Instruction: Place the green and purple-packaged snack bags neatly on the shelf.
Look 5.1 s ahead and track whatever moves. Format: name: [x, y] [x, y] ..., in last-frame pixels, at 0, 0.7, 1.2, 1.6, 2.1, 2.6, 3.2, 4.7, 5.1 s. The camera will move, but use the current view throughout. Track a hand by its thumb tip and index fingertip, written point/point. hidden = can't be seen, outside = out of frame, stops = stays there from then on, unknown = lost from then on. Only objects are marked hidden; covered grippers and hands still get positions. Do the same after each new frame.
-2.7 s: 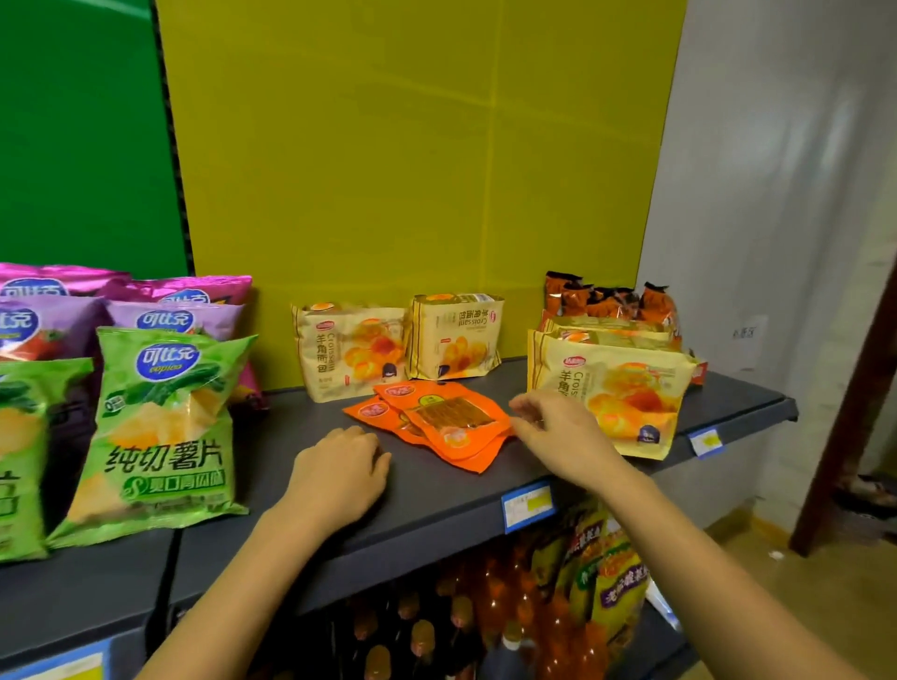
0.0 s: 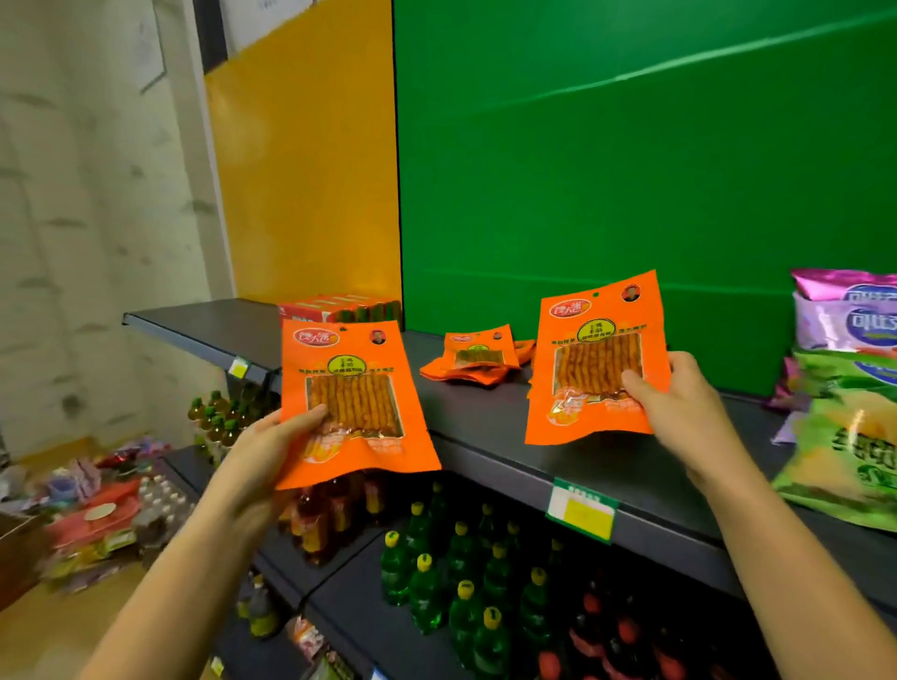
orange spicy strip packet: [598, 360] [548, 292] [476, 343] [477, 347] [473, 348] [474, 349] [466, 342] hidden hidden
orange spicy strip packet: [352, 402] [469, 346] [454, 336] hidden hidden hidden hidden hidden hidden
left hand: [327, 407]/[334, 408] [452, 347]/[456, 342] [445, 340]/[448, 343] [464, 331]/[478, 335] [457, 331]/[470, 333] [455, 327]/[474, 341] [451, 329]/[462, 317] outside unknown
right hand: [622, 367]/[637, 353] [561, 290]/[582, 285] [490, 340]/[500, 350] [481, 352]/[490, 359] [487, 342]/[504, 344] [497, 339]/[490, 352] [474, 346]/[497, 336] unknown

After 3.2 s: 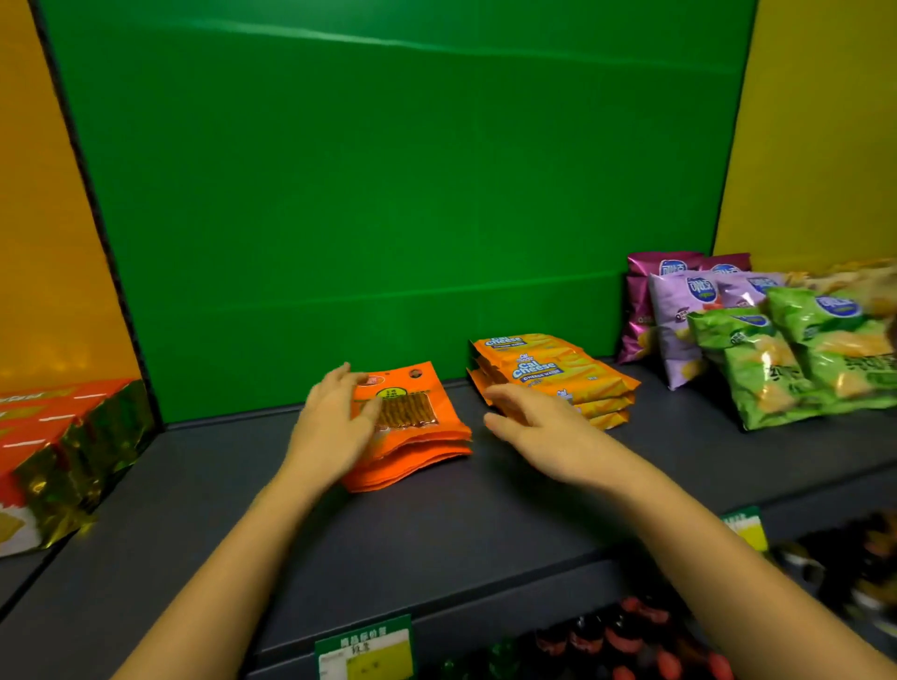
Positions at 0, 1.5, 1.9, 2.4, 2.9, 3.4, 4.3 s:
yellow croissant bag: hidden outside outside outside outside outside [875, 318]
left hand: [378, 398]/[367, 373] outside outside outside outside outside outside/[834, 303]
right hand: [482, 410]/[478, 383] outside outside outside outside outside outside

